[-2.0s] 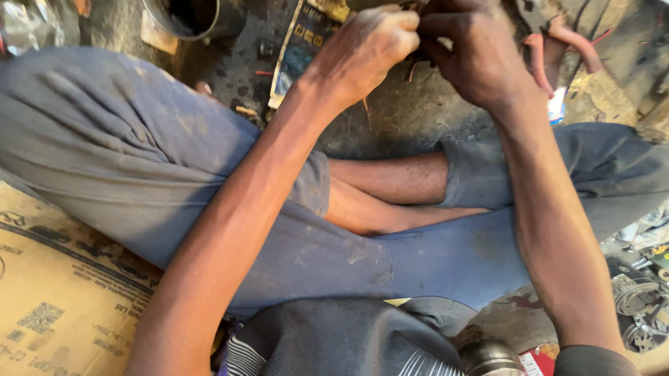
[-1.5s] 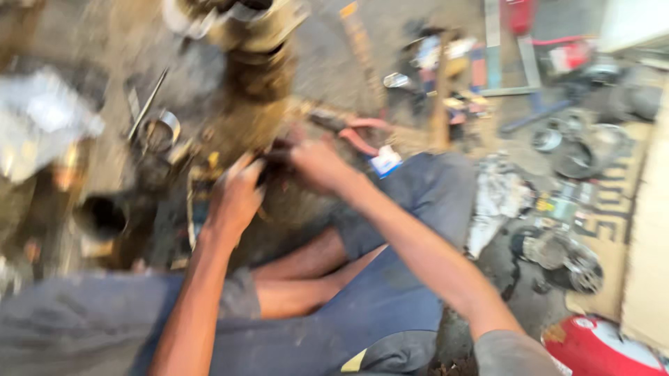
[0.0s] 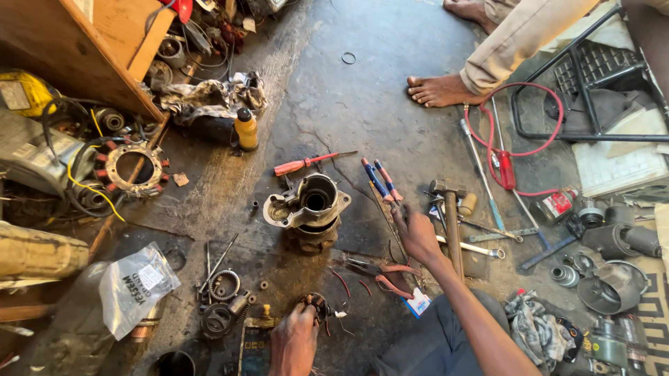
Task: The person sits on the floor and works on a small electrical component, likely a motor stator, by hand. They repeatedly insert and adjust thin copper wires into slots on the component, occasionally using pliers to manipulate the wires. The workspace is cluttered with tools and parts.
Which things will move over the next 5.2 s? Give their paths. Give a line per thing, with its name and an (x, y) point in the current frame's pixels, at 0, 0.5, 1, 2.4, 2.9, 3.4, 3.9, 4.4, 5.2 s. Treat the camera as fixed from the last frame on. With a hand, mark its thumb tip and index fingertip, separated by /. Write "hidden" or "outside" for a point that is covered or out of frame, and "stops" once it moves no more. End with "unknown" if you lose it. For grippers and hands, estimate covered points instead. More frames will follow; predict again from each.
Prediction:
small round motor component with copper wires: (317, 307) (318, 305) (321, 333) (325, 299) stops
blue and orange handled pliers: (385, 186) (385, 189) (404, 64) hidden hidden hidden hidden hidden hidden
left hand: (316, 327)/(311, 309) (317, 324)/(313, 307) (317, 311)/(316, 296) (316, 304)/(319, 305) (324, 306)/(323, 302) (322, 302)/(324, 299) (324, 303)/(324, 299) (321, 304)/(319, 303) (320, 302)/(319, 294)
right hand: (396, 213)/(405, 208) (392, 215)/(403, 206) (387, 81)/(401, 73) (335, 305)/(327, 296) (334, 313)/(326, 310) (334, 309)/(326, 307) (334, 308)/(327, 304) (332, 307)/(326, 301) (328, 302)/(324, 298)

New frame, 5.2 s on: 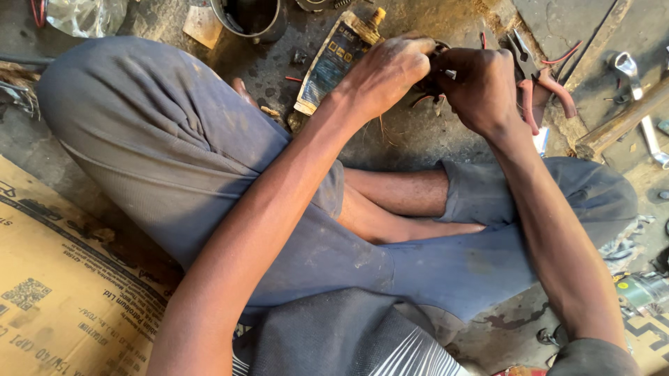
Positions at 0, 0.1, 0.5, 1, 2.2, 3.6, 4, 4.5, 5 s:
small round motor component with copper wires: (435, 67) (433, 67) (431, 65) (424, 58) (417, 70) (421, 79) (424, 78) (418, 79) (412, 62)
left hand: (419, 65)/(425, 55) (420, 62)/(423, 51) (410, 66)/(412, 63) (399, 68)/(410, 68) (391, 77)/(404, 66) (404, 75)/(411, 66) (407, 74)/(412, 72) (403, 72)/(416, 62) (400, 81)/(412, 69)
right hand: (434, 69)/(433, 61) (435, 72)/(439, 61) (416, 83)/(440, 63) (422, 78)/(436, 67) (423, 72)/(437, 72) (429, 71)/(439, 75) (422, 90)/(432, 81) (418, 93)/(448, 72) (430, 87)/(453, 62)

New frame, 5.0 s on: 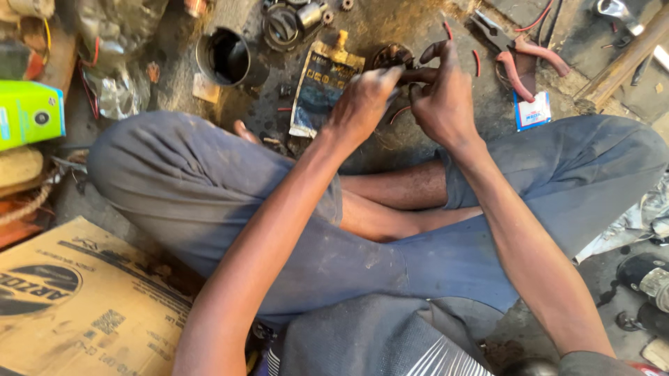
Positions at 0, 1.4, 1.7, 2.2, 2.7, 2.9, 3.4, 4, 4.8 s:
small round motor component with copper wires: (394, 65) (416, 64) (414, 47) (407, 46) (408, 47) (407, 46) (406, 46) (401, 49) (396, 50)
left hand: (390, 84)/(398, 71) (405, 82)/(400, 66) (412, 71)/(409, 57) (401, 68)/(406, 57) (396, 68)/(403, 59) (394, 69)/(400, 58) (390, 56)/(400, 42) (392, 60)/(392, 35) (397, 68)/(397, 59)
right hand: (417, 83)/(431, 54) (477, 82)/(479, 73) (438, 106)/(439, 98) (428, 49)/(426, 35) (417, 61)/(411, 50) (416, 61)/(409, 54) (414, 62)/(407, 60) (416, 61)/(402, 58) (420, 57)/(402, 56)

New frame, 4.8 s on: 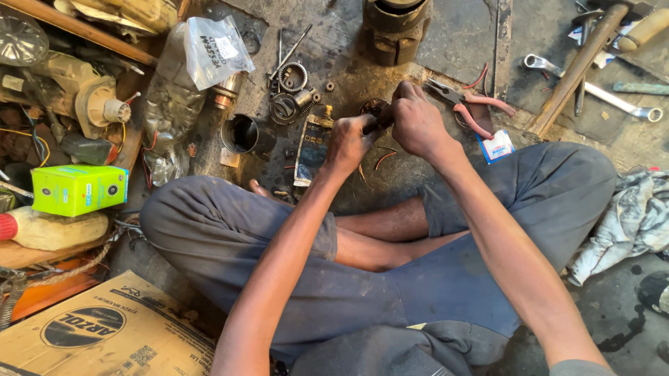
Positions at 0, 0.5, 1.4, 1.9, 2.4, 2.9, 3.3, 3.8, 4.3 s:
small round motor component with copper wires: (377, 115) (377, 112) (398, 122) hidden hidden (401, 111) (400, 110) (394, 112) (392, 113)
left hand: (381, 128)/(380, 121) (380, 128)/(378, 122) (390, 114)/(395, 93) unknown
right hand: (396, 118)/(382, 118) (399, 123)/(377, 117) (389, 110)/(398, 113) (387, 132)/(395, 131) (365, 112)/(374, 124) (367, 117)/(369, 130) (375, 114)/(371, 118) (396, 127)/(405, 115) (382, 124)/(386, 107)

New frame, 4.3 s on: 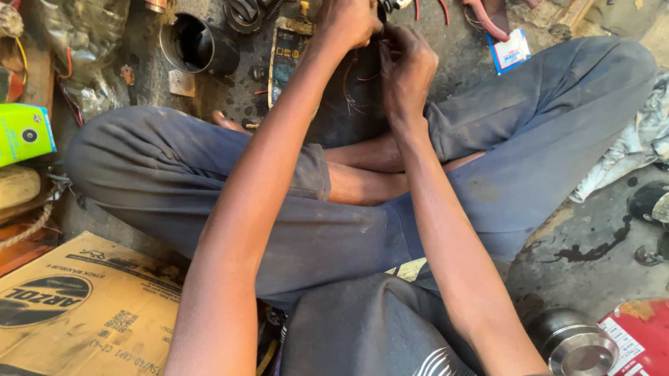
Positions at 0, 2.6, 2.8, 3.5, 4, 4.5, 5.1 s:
small round motor component with copper wires: (383, 10) (371, 25) (375, 18) stops
left hand: (393, 17)/(381, 6) (386, 21)/(369, 22) (382, 26)/(365, 25) (387, 24)/(372, 27) (380, 32)/(366, 28) (378, 32)/(362, 33) (378, 36)/(364, 35)
right hand: (376, 21)/outside (373, 12)/(365, 21) (376, 18)/(365, 21) (374, 21)/(374, 19) (390, 28)/(373, 33) (371, 35)/(378, 25) (404, 31)/(388, 38)

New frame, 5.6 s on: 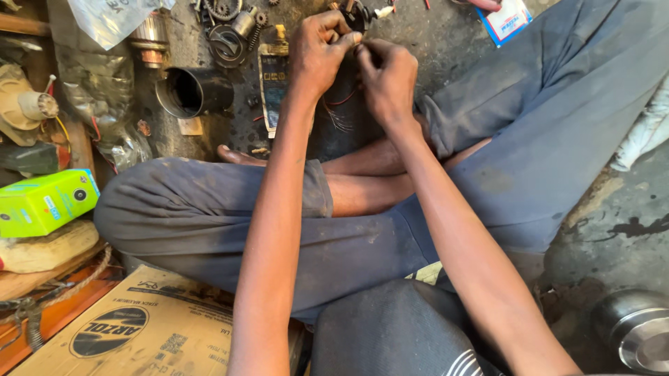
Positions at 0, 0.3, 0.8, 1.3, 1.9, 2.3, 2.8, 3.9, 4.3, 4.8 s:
left hand: (365, 30)/(351, 36) (362, 31)/(349, 37) (364, 29)/(349, 37) (361, 33)/(348, 40) (352, 49)/(345, 34) (358, 42)/(349, 24) (362, 39)/(352, 25) (364, 39)/(353, 24) (367, 28)/(357, 6) (371, 21)/(358, 4)
right hand: (353, 23)/(352, 24) (365, 23)/(352, 37) (354, 31)/(358, 30) (375, 38)/(365, 27) (378, 43)/(361, 19) (379, 44)/(361, 18) (364, 47)/(366, 29) (361, 25)/(366, 14) (364, 23)/(363, 13) (362, 24)/(365, 18)

